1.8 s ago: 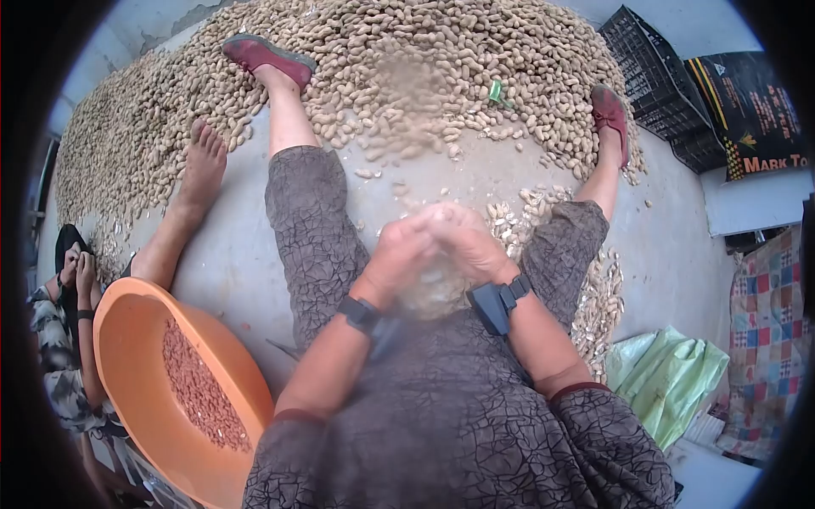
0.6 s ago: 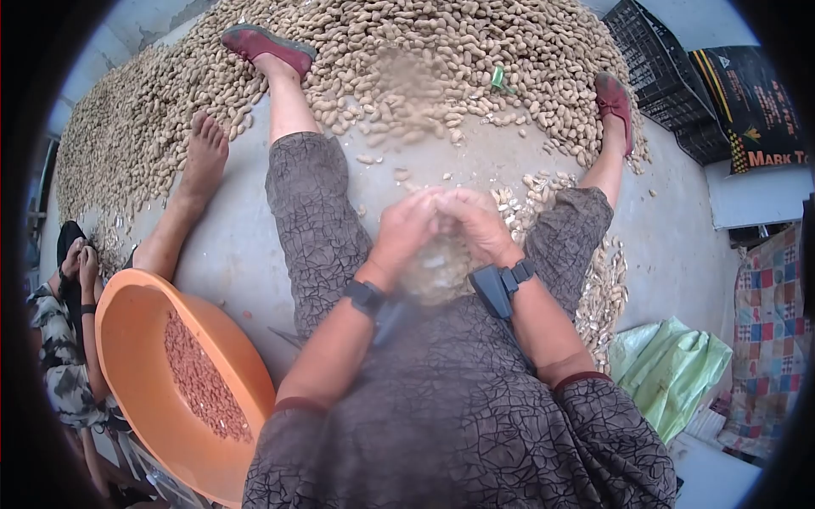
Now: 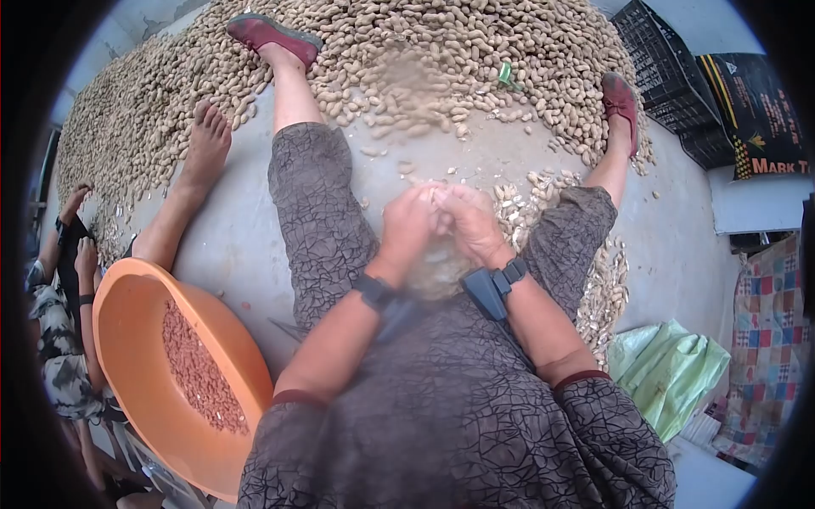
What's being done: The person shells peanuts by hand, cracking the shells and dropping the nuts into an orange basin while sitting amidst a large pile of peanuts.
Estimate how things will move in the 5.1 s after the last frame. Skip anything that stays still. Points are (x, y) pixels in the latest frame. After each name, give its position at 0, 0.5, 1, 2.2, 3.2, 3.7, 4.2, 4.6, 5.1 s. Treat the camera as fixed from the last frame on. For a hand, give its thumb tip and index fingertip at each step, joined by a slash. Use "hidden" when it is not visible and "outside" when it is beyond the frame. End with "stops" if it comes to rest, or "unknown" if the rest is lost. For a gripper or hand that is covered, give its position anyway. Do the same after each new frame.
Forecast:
peanut in shell: (434, 193) (438, 196) (429, 196) (448, 202) (445, 205) (442, 197) (446, 195) (448, 196) (428, 199)
left hand: (426, 196)/(441, 191) (430, 189)/(444, 187) (420, 187)/(438, 186) (444, 203)/(452, 204) (437, 201)/(441, 199) (435, 202)/(437, 201) (439, 191)/(437, 197) (445, 201)/(445, 212) (423, 196)/(429, 208)
right hand: (440, 194)/(429, 199) (437, 191)/(431, 197) (434, 195)/(426, 198) (455, 201)/(451, 208) (459, 201)/(454, 203) (439, 203)/(442, 212) (443, 200)/(441, 205) (447, 200)/(443, 207) (436, 207)/(430, 202)

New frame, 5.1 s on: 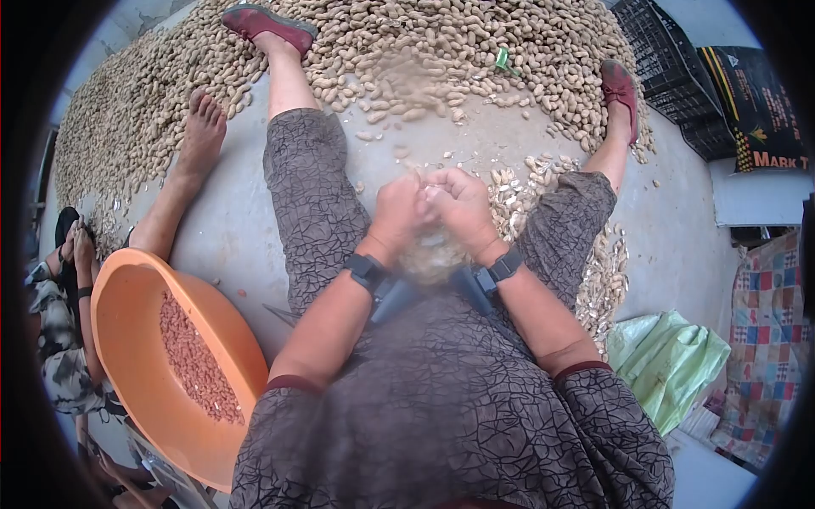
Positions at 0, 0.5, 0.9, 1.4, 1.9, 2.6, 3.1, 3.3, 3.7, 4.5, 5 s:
left hand: (418, 180)/(424, 191) (418, 175)/(427, 186) (425, 183)/(430, 196) (424, 182)/(426, 195) (420, 176)/(423, 186) (374, 156)/(384, 167) (374, 159)/(385, 165) (361, 155)/(375, 155) (366, 158)/(380, 159) (361, 153)/(375, 154) (365, 150)/(381, 148)
right hand: (430, 189)/(424, 184) (432, 191)/(430, 185) (441, 192)/(436, 188) (441, 188)/(436, 185) (436, 179)/(439, 173) (398, 124)/(402, 117) (394, 130)/(397, 128) (378, 138)/(379, 140) (387, 129)/(386, 126) (410, 117)/(408, 110) (416, 118)/(411, 114)

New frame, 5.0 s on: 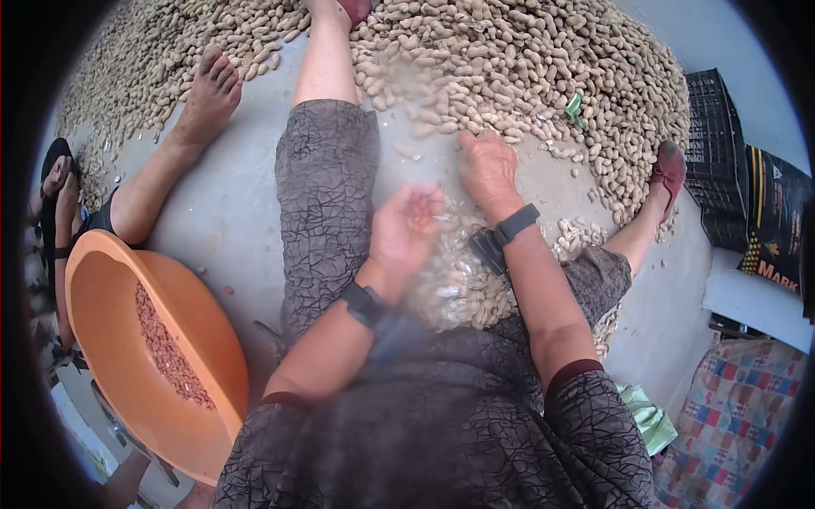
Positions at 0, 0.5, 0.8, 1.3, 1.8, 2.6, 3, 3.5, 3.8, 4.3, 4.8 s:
peanut in shell: hidden (460, 155) (460, 154) (457, 211) (478, 229) hidden hidden hidden hidden hidden hidden
left hand: (406, 181)/(426, 187) (420, 192)/(434, 189) (419, 193)/(431, 192) (442, 196)/(453, 205) (471, 245)/(487, 233) (480, 280)/(497, 272) (481, 278)/(500, 250) (486, 287)/(498, 277) (488, 281)/(505, 252) (488, 288)/(504, 277) (471, 256)/(486, 242)
right hand: (468, 150)/(465, 143) (469, 168)/(471, 162) (459, 163)/(469, 158) (462, 217)/(464, 216) (483, 233)/(480, 229) (489, 260)/(471, 254) (485, 269)/(466, 274) (488, 260)/(475, 249) (490, 278)/(462, 272) (497, 275)/(477, 275) (495, 255)/(480, 269)

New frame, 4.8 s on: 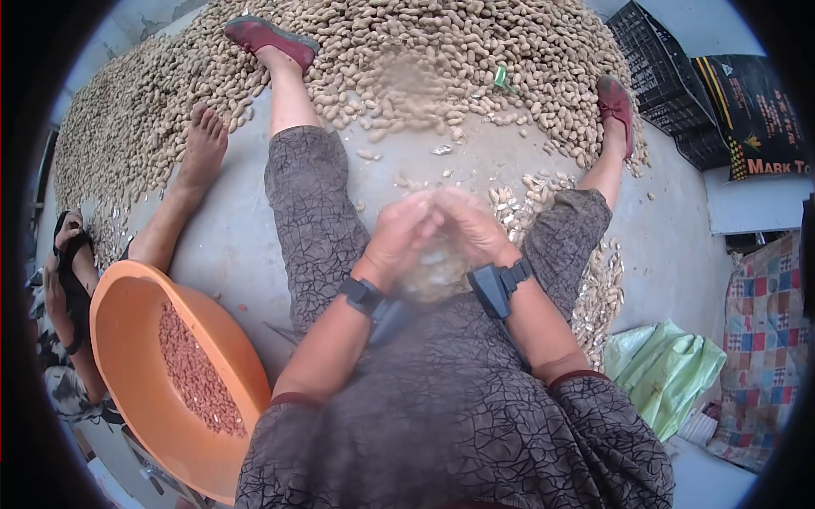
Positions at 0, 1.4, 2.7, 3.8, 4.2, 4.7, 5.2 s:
left hand: (426, 203)/(440, 194) (416, 188)/(434, 187) (425, 197)/(436, 201) (145, 309)/(150, 320) (231, 204)/(224, 182) (427, 180)/(424, 178) (434, 187)/(437, 196)
right hand: (441, 191)/(433, 208) (438, 200)/(431, 206) (440, 205)/(441, 202) (470, 197)/(469, 204) (458, 228)/(460, 226) (483, 128)/(483, 119) (482, 110)/(485, 105)

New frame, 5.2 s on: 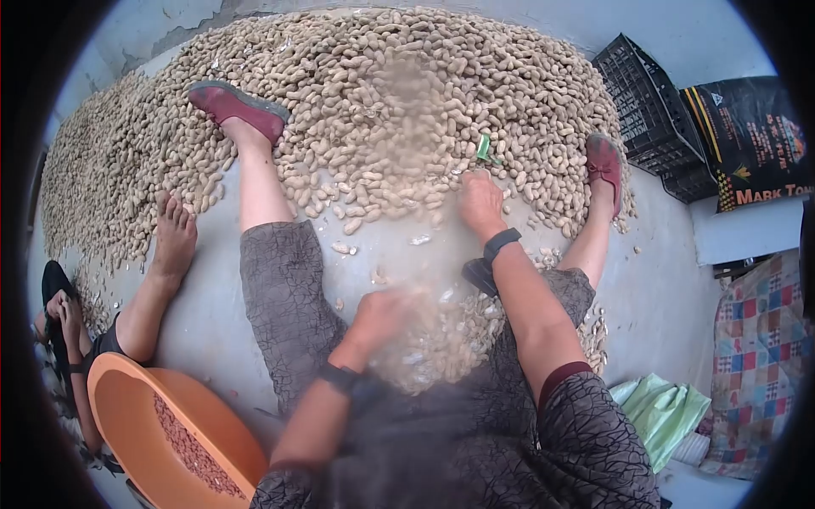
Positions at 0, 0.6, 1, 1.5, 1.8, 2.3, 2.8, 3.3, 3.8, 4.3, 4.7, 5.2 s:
peanut in shell: hidden (464, 212) (412, 287) (410, 306) (414, 323) hidden hidden hidden hidden hidden (403, 331) (404, 337)
left hand: (412, 299)/(416, 303) (401, 295)/(404, 281) (400, 297)/(406, 275) (405, 316)/(413, 301) (415, 328)/(425, 312) (417, 345)/(432, 323) (422, 356)/(439, 340) (421, 352)/(431, 323) (403, 327)/(414, 319) (408, 325)/(415, 312) (392, 317)/(404, 309) (399, 318)/(414, 307)
right hand: (463, 190)/(466, 183) (455, 220)/(458, 215) (413, 285)/(406, 286) (413, 319)/(418, 299) (410, 345)/(405, 330) (420, 345)/(403, 336) (416, 347)/(405, 332) (416, 355)/(400, 352) (404, 347)/(400, 347) (420, 328)/(415, 337) (409, 332)/(406, 338) (413, 333)/(403, 330)

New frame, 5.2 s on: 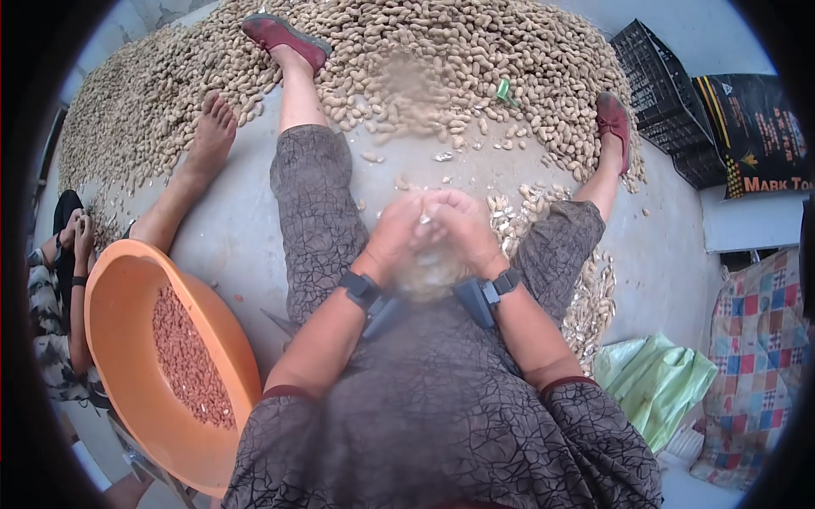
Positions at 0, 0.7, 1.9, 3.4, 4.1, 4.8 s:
peanut in shell: (424, 216) (432, 204) (429, 190) hidden hidden hidden
left hand: (421, 198)/(436, 194) (414, 206)/(426, 200) (416, 189)/(429, 186) (437, 218)/(448, 209) (439, 221)/(451, 207) (433, 219)/(449, 202)
right hand: (435, 206)/(425, 206) (442, 207)/(439, 206) (428, 185)/(416, 187) (434, 204)/(424, 204) (434, 207)/(425, 208) (438, 208)/(412, 212)

